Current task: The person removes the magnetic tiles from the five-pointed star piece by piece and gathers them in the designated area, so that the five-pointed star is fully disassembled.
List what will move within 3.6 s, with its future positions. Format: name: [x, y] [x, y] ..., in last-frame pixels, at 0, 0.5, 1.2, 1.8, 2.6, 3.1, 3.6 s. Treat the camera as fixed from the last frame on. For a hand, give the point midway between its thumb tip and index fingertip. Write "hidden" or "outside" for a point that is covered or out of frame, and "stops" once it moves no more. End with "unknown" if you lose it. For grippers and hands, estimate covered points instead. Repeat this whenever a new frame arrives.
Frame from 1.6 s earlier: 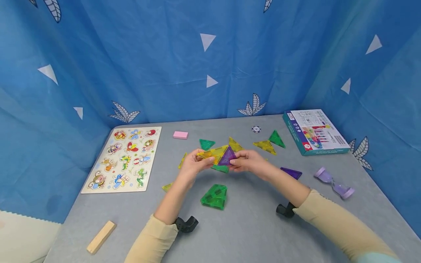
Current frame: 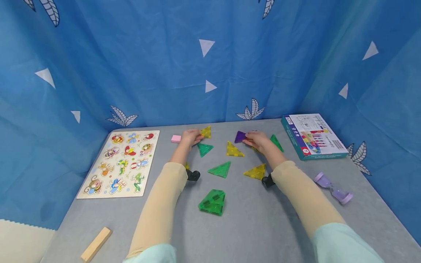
green triangular magnetic tile: [215, 202] [215, 202] [217, 202] [227, 213] [266, 200] [259, 210] [259, 210]
green triangular magnetic tile: [208, 205] [208, 205] [209, 205] [221, 213] [213, 199] [217, 197] [224, 188]
yellow triangular magnetic tile: hidden hidden hidden hidden [221, 201] [225, 197] [233, 182]
left hand: [199, 130] [201, 130] [217, 199] [218, 209] [211, 197] [214, 195] [219, 188]
right hand: [249, 133] [257, 131] [227, 207] [228, 204] [257, 193] [238, 191] [236, 184]

